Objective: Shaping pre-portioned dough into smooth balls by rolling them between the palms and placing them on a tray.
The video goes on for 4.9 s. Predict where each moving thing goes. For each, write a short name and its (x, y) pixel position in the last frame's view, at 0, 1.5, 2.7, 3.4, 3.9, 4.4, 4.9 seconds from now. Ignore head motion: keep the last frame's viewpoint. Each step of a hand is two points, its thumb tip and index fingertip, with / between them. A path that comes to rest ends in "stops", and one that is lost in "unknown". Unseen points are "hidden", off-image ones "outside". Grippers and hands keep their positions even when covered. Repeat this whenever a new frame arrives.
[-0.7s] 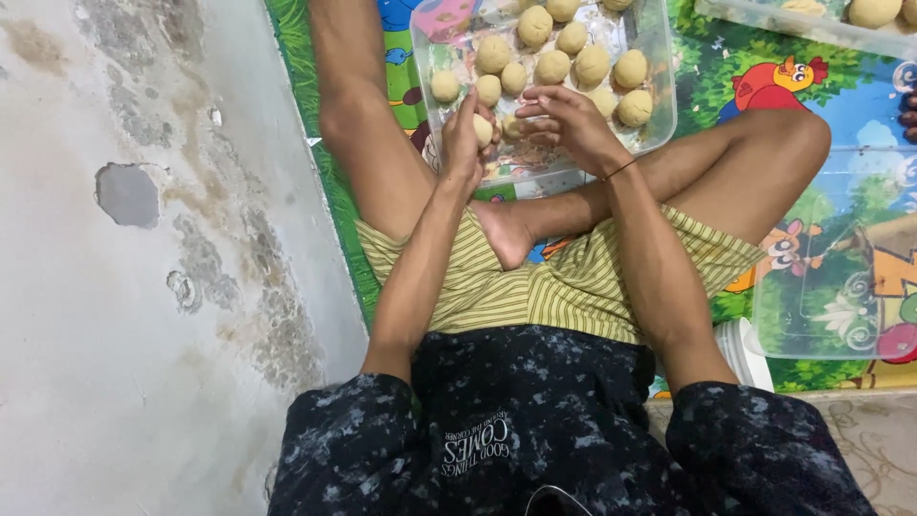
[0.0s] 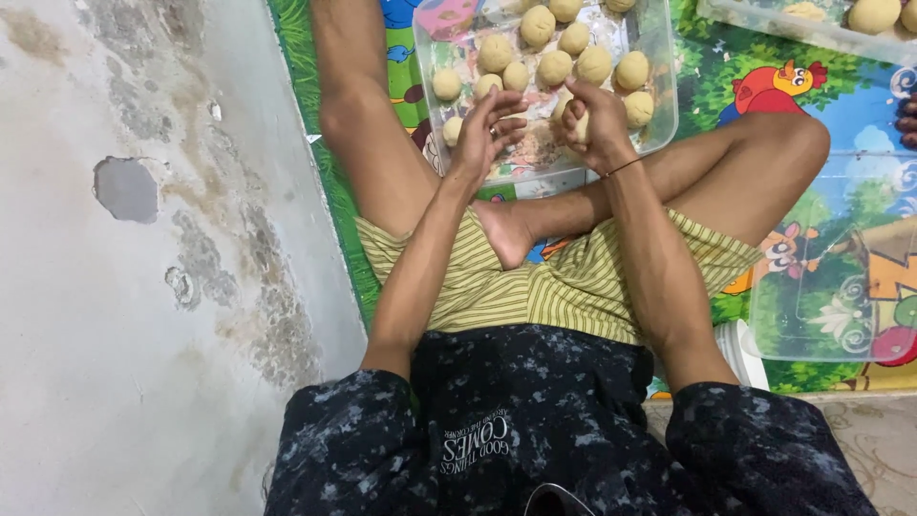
pale yellow dough ball: (580, 126) (550, 106) (486, 132) (587, 119) (487, 134) (555, 117) (561, 115)
left hand: (491, 92)/(519, 97) (475, 90)/(528, 83) (475, 85)/(489, 119) (494, 92)/(520, 90) (485, 93)/(490, 123) (481, 93)/(522, 87) (515, 105)/(530, 99)
right hand: (574, 80)/(585, 111) (565, 82)/(544, 86) (553, 93)/(534, 88) (594, 71)/(592, 101) (571, 84)/(552, 80) (564, 82)/(539, 92) (567, 82)/(555, 87)

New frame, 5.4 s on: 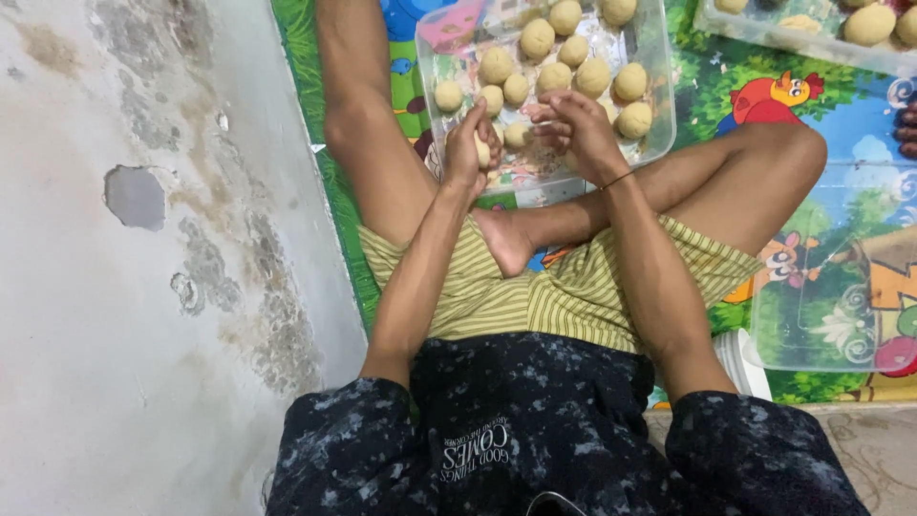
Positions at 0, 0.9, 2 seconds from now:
pale yellow dough ball: (481, 149) (574, 129) (565, 127)
left hand: (480, 104)/(479, 137) (500, 108)/(524, 111) (467, 98)/(509, 91)
right hand: (557, 102)/(544, 96) (575, 86)/(571, 108) (568, 90)/(552, 95)

